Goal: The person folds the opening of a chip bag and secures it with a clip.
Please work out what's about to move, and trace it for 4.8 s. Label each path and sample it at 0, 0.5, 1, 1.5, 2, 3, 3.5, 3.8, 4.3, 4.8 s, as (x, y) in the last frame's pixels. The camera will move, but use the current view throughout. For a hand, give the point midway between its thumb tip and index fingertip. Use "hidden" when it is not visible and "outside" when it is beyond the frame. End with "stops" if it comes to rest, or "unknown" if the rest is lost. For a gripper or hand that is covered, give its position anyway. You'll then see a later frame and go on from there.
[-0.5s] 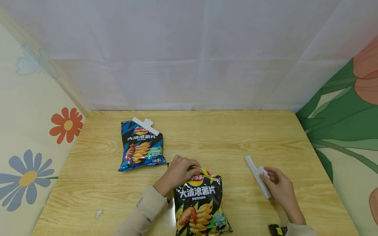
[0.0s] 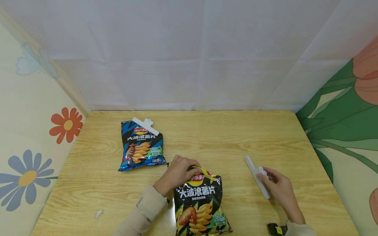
white bag clip: (258, 176) (255, 177) (249, 175) (244, 174) (234, 174) (227, 175) (226, 176) (224, 177) (221, 177) (215, 176)
right hand: (267, 171) (264, 170) (258, 170) (253, 169) (246, 172) (239, 174) (238, 172) (236, 173) (232, 172) (227, 173)

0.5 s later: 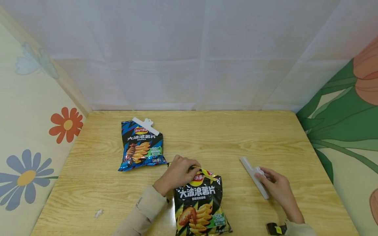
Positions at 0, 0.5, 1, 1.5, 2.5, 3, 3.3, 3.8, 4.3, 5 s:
white bag clip: (255, 177) (249, 175) (244, 174) (235, 174) (227, 176) (227, 176) (224, 177) (221, 177) (215, 177) (214, 176)
left hand: (207, 170) (206, 169) (206, 168) (206, 168) (206, 168) (207, 168) (206, 168) (206, 165) (205, 167) (199, 166)
right hand: (265, 170) (258, 170) (254, 170) (246, 172) (239, 174) (239, 173) (236, 173) (232, 173) (227, 173) (227, 174)

